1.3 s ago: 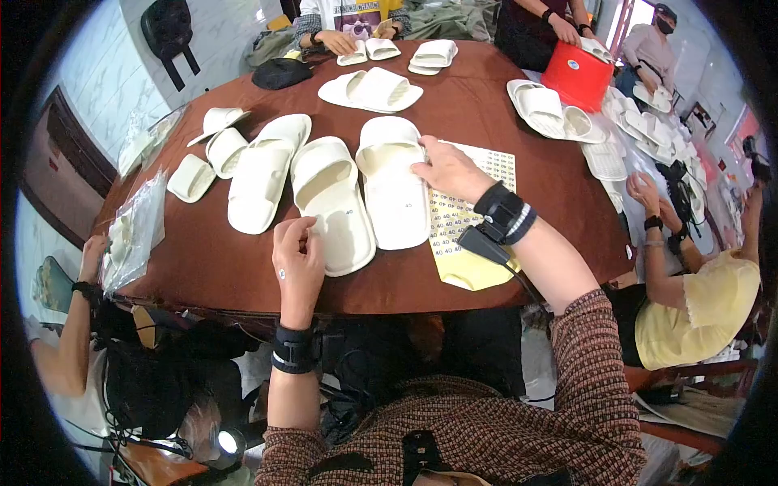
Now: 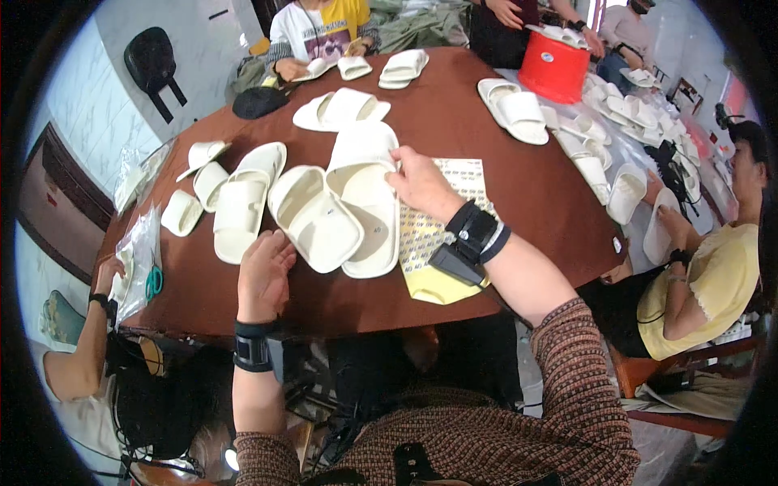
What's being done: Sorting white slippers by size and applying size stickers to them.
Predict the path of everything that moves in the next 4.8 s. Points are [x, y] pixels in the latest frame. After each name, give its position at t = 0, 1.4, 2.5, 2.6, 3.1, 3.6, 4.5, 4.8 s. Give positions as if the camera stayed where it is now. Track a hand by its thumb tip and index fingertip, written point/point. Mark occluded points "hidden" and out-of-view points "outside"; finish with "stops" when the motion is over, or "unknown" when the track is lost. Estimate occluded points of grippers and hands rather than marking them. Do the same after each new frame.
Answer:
white slipper with size 40 sticker: [315, 216] [332, 156] [342, 158] [342, 155] [348, 156] [352, 169] stops
white slipper with size 45 sticker: [366, 197] [412, 132] [404, 151] [405, 149] [407, 149] [414, 162] [418, 170] [417, 171]
left hand: [276, 232]/[281, 221] [317, 171]/[320, 157] [328, 179]/[333, 161] [327, 180]/[332, 162] [330, 182]/[334, 161] [332, 182]/[341, 168] [333, 175]/[342, 164] [335, 176]/[345, 165]
right hand: [389, 173]/[395, 162] [457, 119]/[470, 112] [442, 130]/[451, 116] [443, 130]/[452, 117] [444, 133]/[451, 119] [444, 141]/[448, 130] [443, 145]/[447, 136] [443, 146]/[448, 138]

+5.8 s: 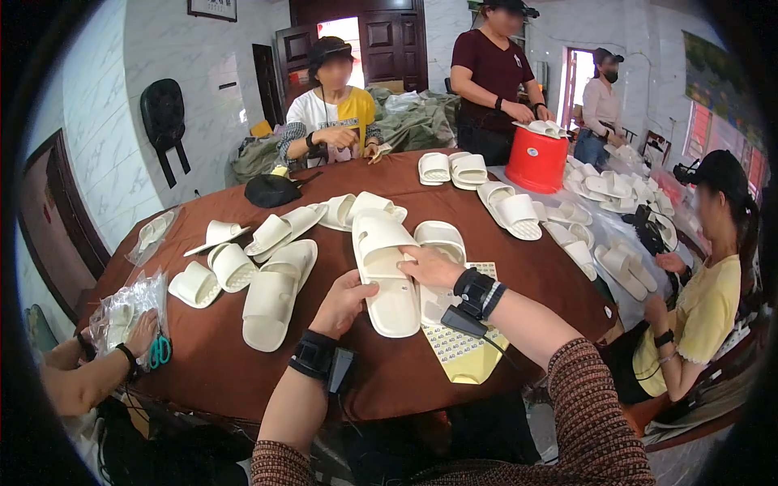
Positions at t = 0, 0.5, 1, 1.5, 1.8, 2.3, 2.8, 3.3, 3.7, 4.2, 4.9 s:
white slipper with size 40 sticker: [385, 270] [395, 254] [446, 207] [522, 206] [522, 236] [519, 241] [515, 249] stops
white slipper with size 45 sticker: [440, 253] [447, 242] [479, 250] [537, 236] [558, 231] [559, 244] stops
white slide slipper: [269, 306] [269, 306] [269, 306] [269, 306] [269, 306] [279, 304] [311, 315] [376, 332] [381, 320] [388, 299] [406, 294]
white slide slipper: [295, 255] [295, 255] [295, 255] [295, 255] [295, 255] [295, 255] [295, 255] [295, 255] [295, 255] [285, 281] [347, 298]
left hand: [378, 284]/[384, 272] [382, 278]/[391, 262] [375, 278]/[388, 273] [380, 280]/[389, 277] [378, 279]/[385, 276] [279, 251]/[277, 246] [291, 293]/[284, 304] [368, 324]/[369, 328] [366, 319]/[370, 325] [287, 319]/[268, 303] [356, 352]/[335, 322]
right hand: [400, 266]/[399, 253] [414, 231]/[414, 240] [468, 191]/[464, 201] [539, 197]/[541, 196] [541, 242]/[534, 227] [543, 249]/[538, 237] [524, 249]/[518, 235] [441, 328]/[433, 289] [447, 298]/[429, 280] [451, 266]/[434, 254] [427, 220]/[429, 209]

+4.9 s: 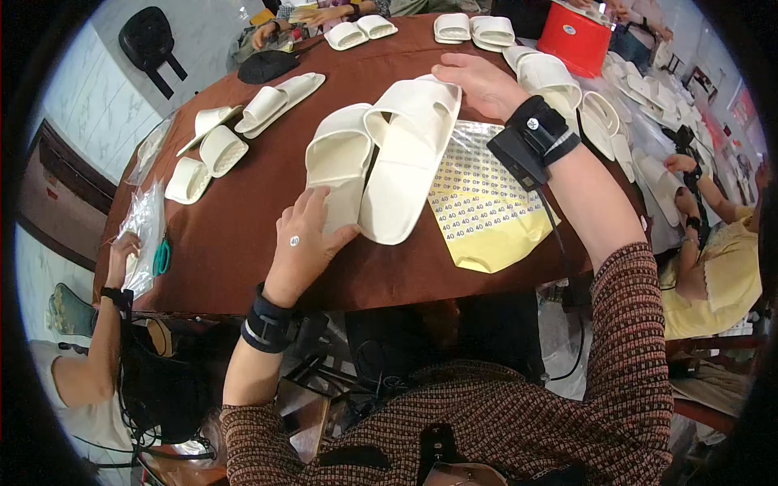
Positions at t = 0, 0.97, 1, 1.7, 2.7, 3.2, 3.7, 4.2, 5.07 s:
white slide slipper: [411, 158] [395, 169] [395, 167] [403, 163] stops
left hand: [349, 227]/[325, 192] [358, 244]/[354, 210] [358, 243]/[356, 210] [406, 244]/[406, 213] [414, 244]/[411, 221] stops
right hand: [435, 71]/[440, 62] [400, 126]/[409, 92] [400, 128]/[405, 94] [452, 212]/[443, 205] [461, 236]/[443, 224] stops

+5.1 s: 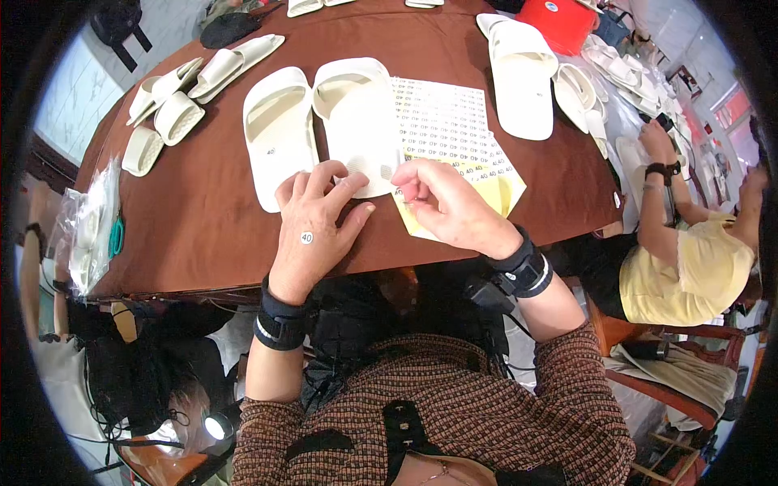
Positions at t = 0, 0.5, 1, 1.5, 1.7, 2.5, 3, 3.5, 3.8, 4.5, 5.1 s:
white slide slipper: [357, 125] [357, 125] [357, 125] [357, 125] [357, 125] [357, 125] [357, 125] [357, 125] [355, 123] [368, 126] [367, 89]
white slide slipper: [281, 137] [281, 137] [281, 137] [281, 137] [281, 137] [281, 137] [281, 137] [281, 137] [281, 137] [277, 140] [247, 116]
small round size 40 sticker: [397, 191] [421, 184] hidden hidden hidden hidden hidden hidden [358, 135] [370, 139] [370, 96]
left hand: [363, 209]/[361, 182] [365, 208]/[363, 181] [370, 211]/[367, 185] [369, 211]/[364, 187] [378, 210]/[374, 186] [372, 205]/[368, 182] [368, 206]/[366, 184] [310, 172]/[312, 150] [240, 111]/[238, 96] [250, 126]/[248, 95] [229, 117]/[240, 97]
right hand: [418, 202]/[401, 183] [436, 194]/[417, 160] [389, 130]/[365, 120] [369, 131]/[362, 121] [380, 131]/[372, 123] [370, 132]/[366, 117] [364, 129]/[364, 114] [390, 77]/[392, 73] [383, 85]/[389, 72] [394, 95]/[395, 69] [407, 74]/[419, 49]

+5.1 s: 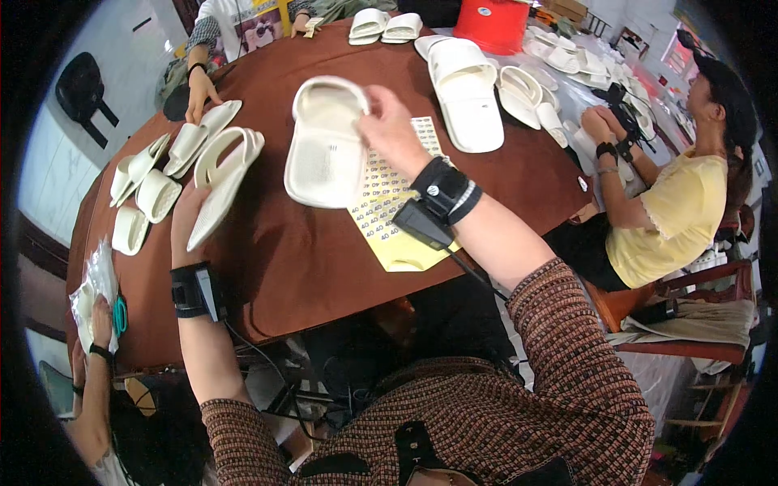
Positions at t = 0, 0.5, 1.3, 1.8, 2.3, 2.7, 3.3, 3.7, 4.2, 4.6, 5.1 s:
white slide slipper: [327, 142] [353, 87] [317, 160] [343, 185] [337, 194] [318, 151] [280, 141] [285, 157] [283, 143] [331, 69] [423, 96]
white slide slipper: [224, 185] [232, 171] [234, 178] [239, 182] [231, 172] [209, 167] [227, 156] [235, 147] [237, 134] [285, 45] [390, 80]
small round size 40 sticker: [332, 147] [353, 89] [349, 155] [349, 197] [338, 210] [306, 165] [249, 141] hidden hidden hidden hidden
left hand: [208, 188]/[214, 167] [205, 185]/[205, 165] [215, 188]/[219, 170] [216, 189]/[222, 172] [212, 186]/[216, 163] [198, 184]/[198, 166] [222, 180]/[210, 155] [244, 183]/[226, 150] [250, 183]/[239, 149] [240, 181]/[244, 166] [240, 184]/[246, 174]
right hand: [361, 120]/[367, 92] [395, 92]/[416, 68] [365, 129]/[365, 109] [367, 125]/[375, 116] [355, 131]/[366, 127] [387, 99]/[389, 114] [350, 129]/[346, 141] [328, 165]/[324, 174] [324, 153]/[315, 162] [371, 82]/[363, 96] [444, 101]/[440, 105]

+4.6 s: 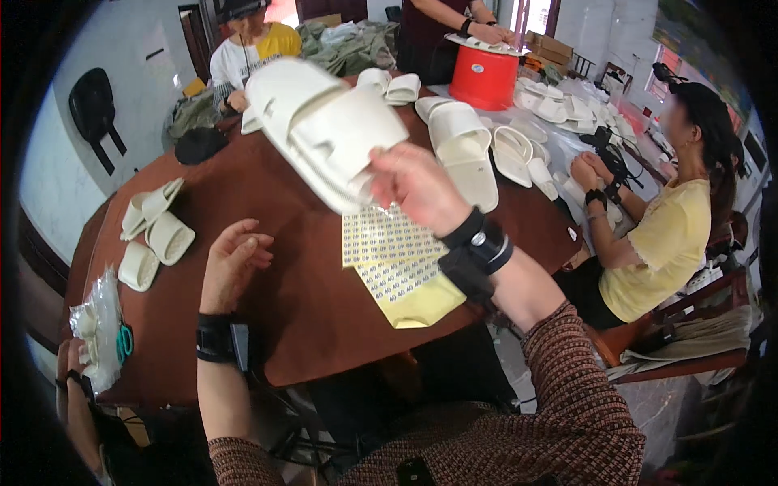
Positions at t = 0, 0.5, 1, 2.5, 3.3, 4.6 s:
white slide slipper: [340, 140] [420, 161] [453, 134] stops
white slide slipper: [298, 112] [389, 145] [420, 127] [429, 128] stops
white slipper with textured insole: hidden hidden hidden [166, 288] [196, 275] [327, 209]
white slipper with textured insole: hidden hidden hidden [173, 216] [173, 216] [226, 235]
left hand: [252, 239]/[255, 224] [252, 241]/[257, 231] [246, 241]/[251, 231] [161, 271]/[142, 269] [186, 268]/[187, 256] [245, 265]/[217, 257]
right hand: [376, 154]/[368, 166] [439, 164]/[436, 169] [475, 143]/[469, 144] [459, 151]/[452, 150] [446, 182]/[435, 182] [369, 208]/[368, 224]

